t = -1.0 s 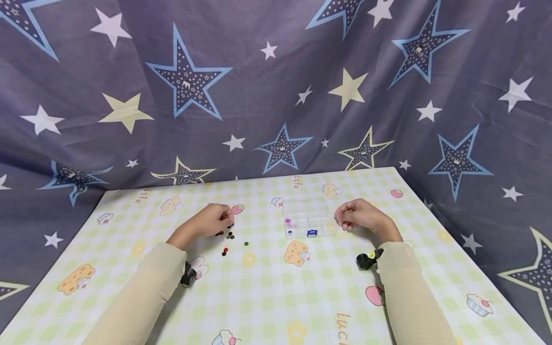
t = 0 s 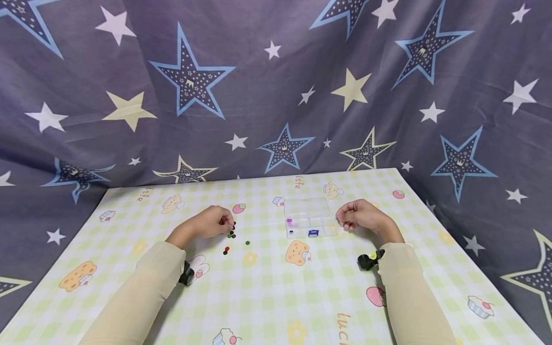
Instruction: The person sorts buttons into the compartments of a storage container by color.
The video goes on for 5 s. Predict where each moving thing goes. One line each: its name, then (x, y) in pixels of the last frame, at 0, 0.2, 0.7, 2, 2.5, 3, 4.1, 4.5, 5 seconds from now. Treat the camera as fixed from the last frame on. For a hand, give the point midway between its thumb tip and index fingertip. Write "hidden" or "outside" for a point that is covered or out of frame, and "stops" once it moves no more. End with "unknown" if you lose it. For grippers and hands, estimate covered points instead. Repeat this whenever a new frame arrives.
dark blue button: (234, 225) (234, 227) (247, 222) (290, 222) (294, 233) stops
dark blue button: hidden hidden hidden hidden hidden hidden (225, 225) (227, 226) (236, 218)
left hand: (225, 227) (226, 227) (239, 221) (279, 221) (276, 219) (242, 216) (218, 223) (219, 222) (228, 216)

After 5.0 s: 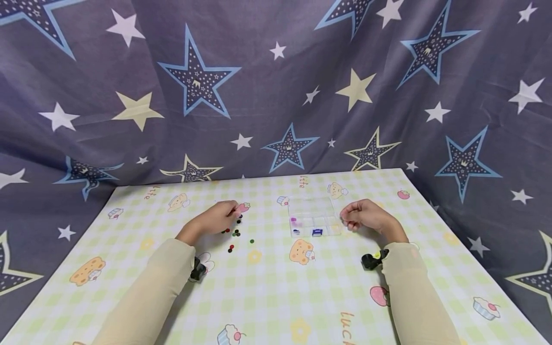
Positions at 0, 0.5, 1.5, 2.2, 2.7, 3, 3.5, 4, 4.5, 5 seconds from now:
dark blue button: (241, 217) (264, 214) (297, 231) stops
red button: (232, 246) (232, 246) (232, 246) (232, 246) (232, 246) (232, 246) (231, 246) (228, 245) (233, 242) (255, 229)
left hand: (233, 214) (255, 213) (289, 223) (258, 227) (227, 236) (226, 241) (226, 244) (221, 247) (225, 241) (247, 228)

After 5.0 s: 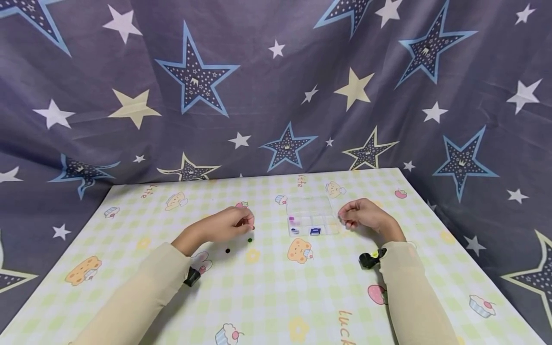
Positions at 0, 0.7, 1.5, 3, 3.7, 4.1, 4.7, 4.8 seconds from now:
red button: (254, 228) (294, 222) (309, 227) stops
red button: (224, 224) (224, 224) (224, 224) (224, 224) (224, 223) (232, 216) (272, 211) (279, 211)
left hand: (245, 227) (285, 221) (297, 218) (218, 223) (218, 219) (227, 213) (265, 207) (270, 208)

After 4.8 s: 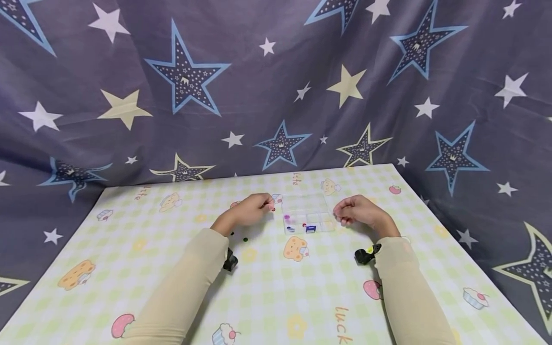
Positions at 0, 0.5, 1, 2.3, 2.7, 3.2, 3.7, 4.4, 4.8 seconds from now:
red button: (273, 210) (299, 212) (301, 226) stops
red button: (217, 228) (217, 228) (217, 228) (217, 228) (217, 227) (233, 219) (263, 214) (297, 218) (299, 224)
left hand: (265, 207) (290, 210) (289, 212) (211, 225) (211, 223) (226, 216) (256, 211) (288, 213) (293, 213)

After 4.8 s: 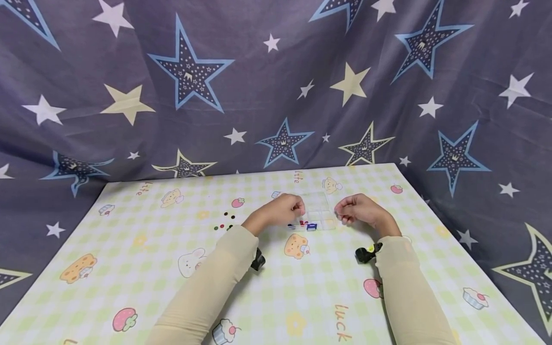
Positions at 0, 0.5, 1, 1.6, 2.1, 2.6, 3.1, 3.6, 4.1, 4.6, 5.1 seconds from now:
red button: (222, 226) (222, 226) (222, 226) (221, 225) (229, 218) (251, 213) (272, 211) (288, 211) (299, 215) (306, 222) (307, 222)
left hand: (295, 212) (261, 210) (218, 220) (215, 223) (222, 215) (244, 210) (265, 207) (279, 207) (290, 211) (298, 216) (289, 213)

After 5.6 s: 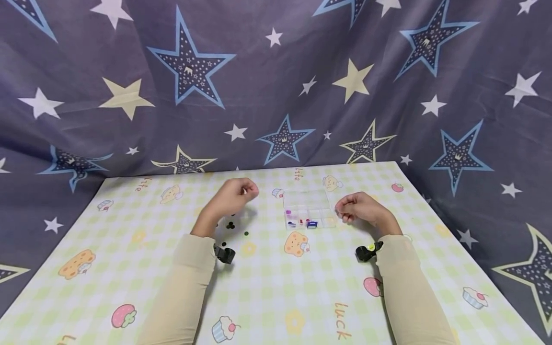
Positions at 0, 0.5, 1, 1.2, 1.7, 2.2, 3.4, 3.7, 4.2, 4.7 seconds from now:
dark brown button: (226, 211) (226, 211) (226, 211) (226, 211) (226, 212) (230, 206) (261, 200) (269, 202) (290, 202) (302, 205)
left hand: (251, 193) (222, 191) (216, 205) (217, 207) (219, 211) (221, 206) (253, 200) (260, 202) (280, 202) (292, 205)

